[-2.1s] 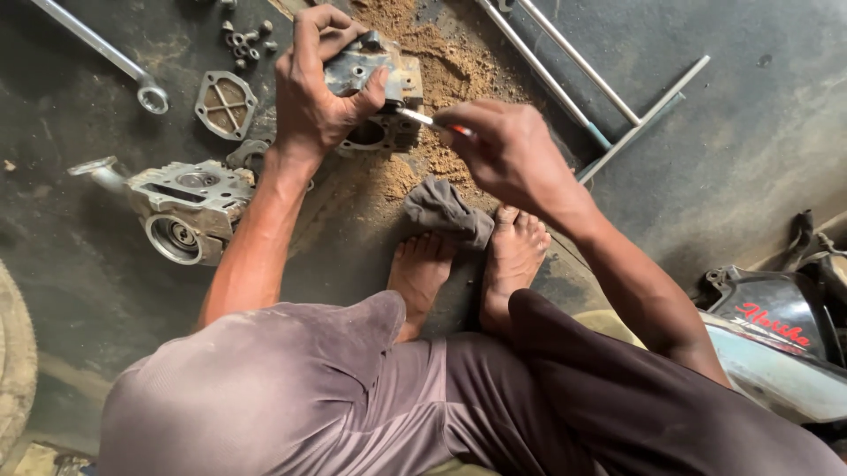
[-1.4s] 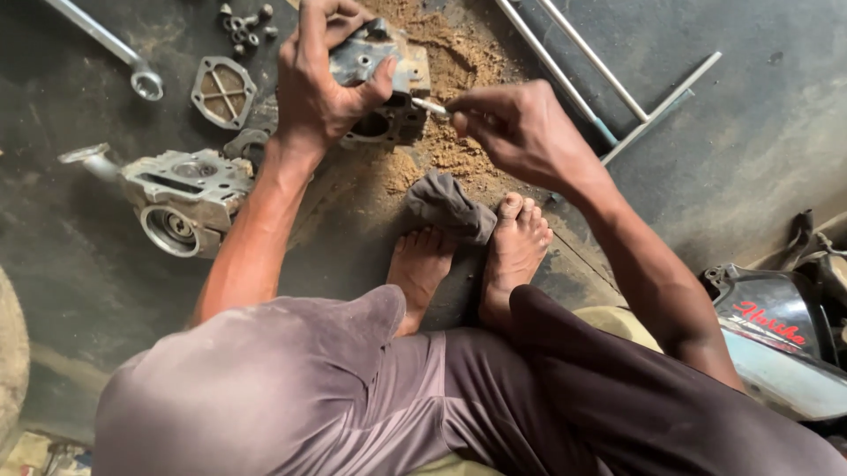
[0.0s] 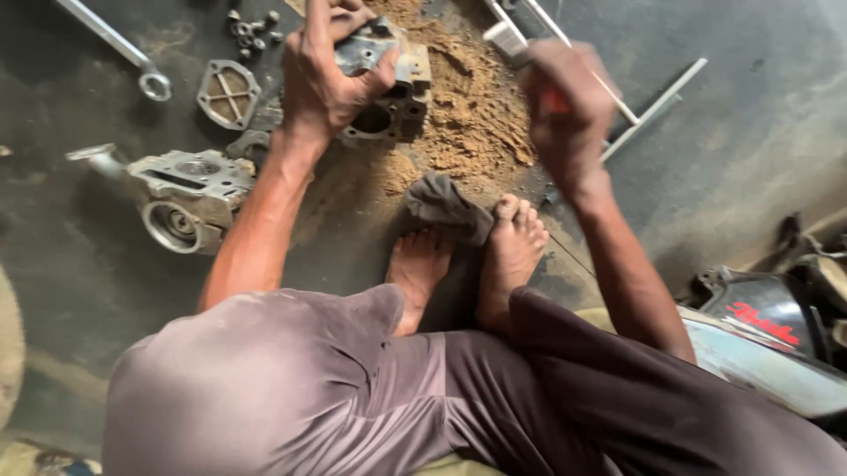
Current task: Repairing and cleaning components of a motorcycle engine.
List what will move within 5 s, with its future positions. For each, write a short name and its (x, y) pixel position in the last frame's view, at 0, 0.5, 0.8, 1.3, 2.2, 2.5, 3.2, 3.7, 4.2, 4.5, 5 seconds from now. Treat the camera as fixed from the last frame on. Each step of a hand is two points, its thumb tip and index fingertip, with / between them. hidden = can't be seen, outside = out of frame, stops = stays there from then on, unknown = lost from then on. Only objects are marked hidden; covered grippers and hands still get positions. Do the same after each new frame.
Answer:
finned engine cylinder block: (384, 79) (386, 83) (386, 81) (386, 79) (390, 80) (390, 84) (390, 87) (391, 83) (390, 83) (384, 84) (412, 100)
red-handled screwdriver: (540, 79) (484, 97) (487, 101) (515, 99) (538, 90) (495, 112) (462, 110) (501, 121) (468, 128) (451, 136) (481, 160)
left hand: (400, 53)/(355, 4) (403, 55)/(360, 11) (402, 59)/(359, 7) (401, 59)/(360, 14) (404, 63)/(365, 20) (409, 65)/(355, 25) (403, 61)/(361, 15) (400, 64)/(361, 26) (407, 67)/(363, 29) (399, 73)/(356, 36) (440, 103)/(393, 55)
right hand: (530, 70)/(521, 56) (475, 108)/(472, 87) (473, 110)/(470, 88) (510, 89)/(503, 77) (522, 83)/(518, 72) (493, 122)/(481, 108) (473, 105)/(475, 118) (500, 137)/(493, 111) (474, 127)/(474, 122) (456, 138)/(463, 141) (480, 174)/(486, 148)

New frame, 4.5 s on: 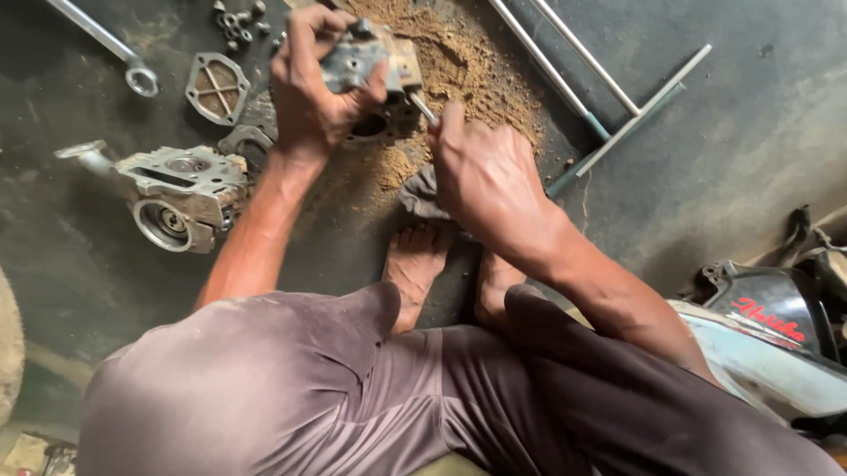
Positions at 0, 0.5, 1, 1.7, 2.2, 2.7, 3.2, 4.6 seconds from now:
finned engine cylinder block: (373, 79) (402, 95) (405, 89) (398, 94) stops
red-handled screwdriver: (443, 132) (476, 157) (468, 148) (479, 145) (469, 134) (459, 139) (471, 129) (480, 124)
left hand: (387, 67)/(343, 29) (432, 98)/(381, 48) (434, 102)/(383, 53) (424, 95)/(371, 52) (426, 93)/(371, 48) (423, 94)/(369, 48) (423, 91)/(368, 54) (420, 88)/(366, 47)
right hand: (449, 135)/(457, 138) (475, 171)/(481, 143) (462, 157)/(471, 149) (479, 157)/(469, 114) (469, 156)/(462, 116) (462, 156)/(450, 118) (474, 143)/(464, 113) (497, 140)/(473, 107)

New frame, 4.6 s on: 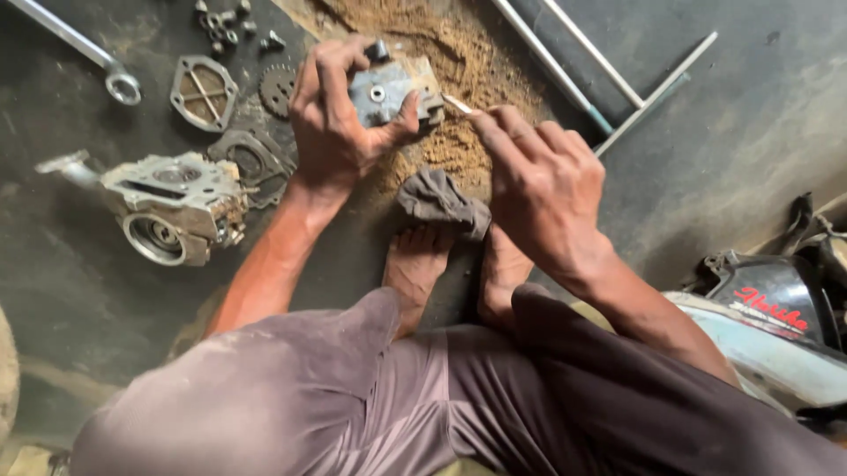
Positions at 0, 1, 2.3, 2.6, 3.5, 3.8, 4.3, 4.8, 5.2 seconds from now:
finned engine cylinder block: (393, 93) (389, 88) (399, 72) (398, 71) (399, 75) (402, 78) (392, 76) stops
red-handled screwdriver: (487, 127) (464, 131) (474, 147) (469, 133) (456, 132) (491, 136) (461, 135) (446, 136) (456, 134)
left hand: (421, 89)/(361, 46) (415, 87)/(356, 61) (411, 29)/(367, 12) (414, 21)/(361, 26) (406, 29)/(364, 8) (413, 35)/(364, 33) (414, 44)/(356, 26) (403, 53)/(345, 8) (414, 47)/(353, 29)
right hand: (506, 144)/(480, 110) (478, 154)/(459, 117) (476, 166)/(466, 125) (485, 145)/(459, 101) (471, 153)/(451, 107) (494, 145)/(489, 129) (465, 155)/(453, 118) (458, 161)/(445, 112) (471, 150)/(458, 123)

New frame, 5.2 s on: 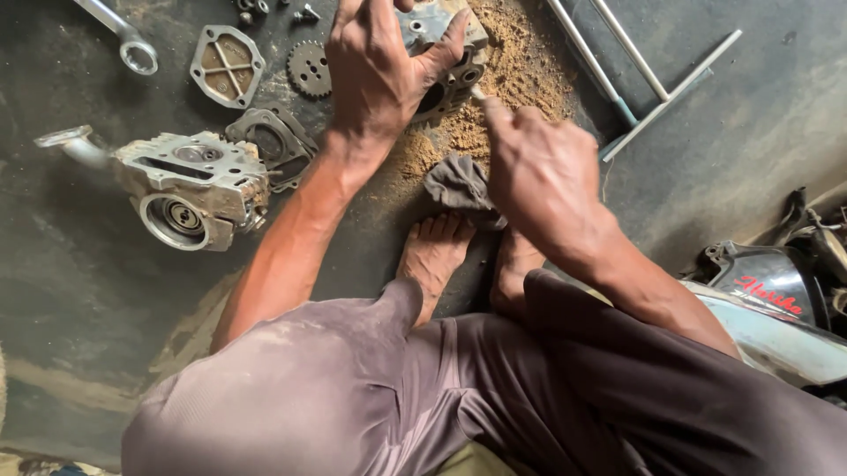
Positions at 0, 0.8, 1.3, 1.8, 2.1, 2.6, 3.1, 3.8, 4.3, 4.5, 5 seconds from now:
finned engine cylinder block: (437, 50) (438, 45) (439, 48) (439, 48) (441, 42) (444, 44) (445, 45) (444, 48) (448, 53) stops
red-handled screwdriver: (498, 119) (511, 147) (515, 116) (519, 110) (531, 106) (514, 112) (514, 114) (505, 125) (534, 127) (541, 124) (533, 122)
left hand: (471, 24)/outside (467, 16)/outside (467, 15)/outside (470, 15)/outside (464, 17)/outside (472, 14)/outside (469, 14)/outside (468, 19)/outside (468, 7)/outside (469, 18)/outside (470, 18)/outside
right hand: (512, 136)/(499, 108) (515, 163)/(488, 120) (514, 135)/(507, 79) (517, 127)/(509, 84) (522, 123)/(511, 79) (514, 120)/(503, 76) (515, 132)/(513, 87) (516, 135)/(508, 98) (542, 154)/(529, 111) (534, 142)/(532, 93) (529, 137)/(524, 96)

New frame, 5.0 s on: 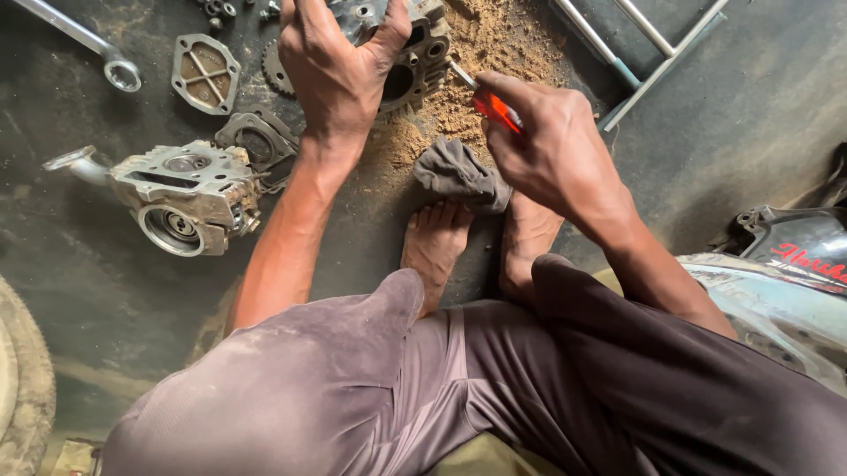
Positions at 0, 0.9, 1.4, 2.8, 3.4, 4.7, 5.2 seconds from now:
finned engine cylinder block: (400, 45) (394, 28) (391, 48) (393, 35) (387, 39) (387, 44) (390, 47)
red-handled screwdriver: (491, 102) (528, 83) (490, 95) (460, 114) (463, 113) stops
left hand: (408, 2)/outside (394, 1)/outside (400, 0)/outside outside outside outside outside
right hand: (488, 118)/(478, 75) (536, 87)/(536, 55) (489, 98)/(478, 72) (467, 128)/(453, 109) (463, 123)/(456, 87) (468, 126)/(463, 98) (470, 115)/(463, 99)

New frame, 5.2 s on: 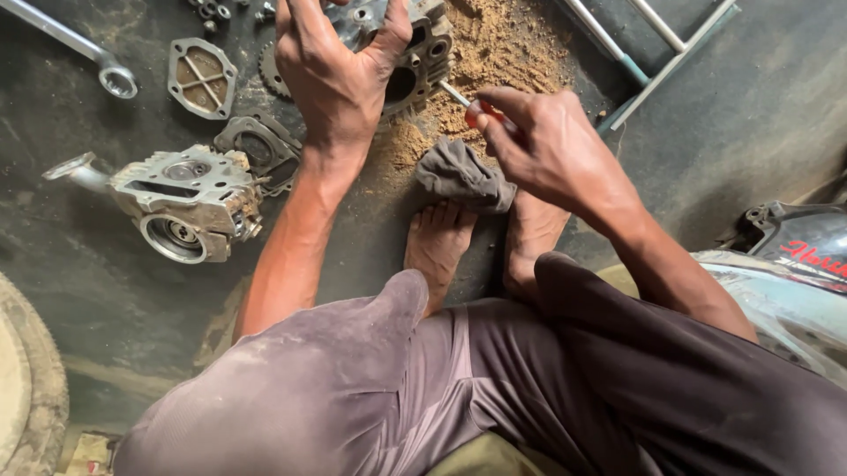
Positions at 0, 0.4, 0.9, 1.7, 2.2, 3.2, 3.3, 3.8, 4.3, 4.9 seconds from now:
red-handled screwdriver: (482, 114) (484, 107) (510, 117) (490, 117) (453, 128) (469, 122) (457, 124) (470, 125) (475, 116) (469, 119)
left hand: outside (402, 4)/outside (403, 2)/outside (394, 1)/outside outside outside outside outside/(326, 1) outside outside
right hand: (482, 118)/(475, 101) (481, 117)/(476, 106) (502, 120)/(498, 96) (482, 130)/(480, 93) (470, 157)/(462, 103) (469, 130)/(475, 123) (458, 133)/(465, 121) (467, 134)/(467, 117) (476, 126)/(475, 105) (475, 126)/(478, 112)

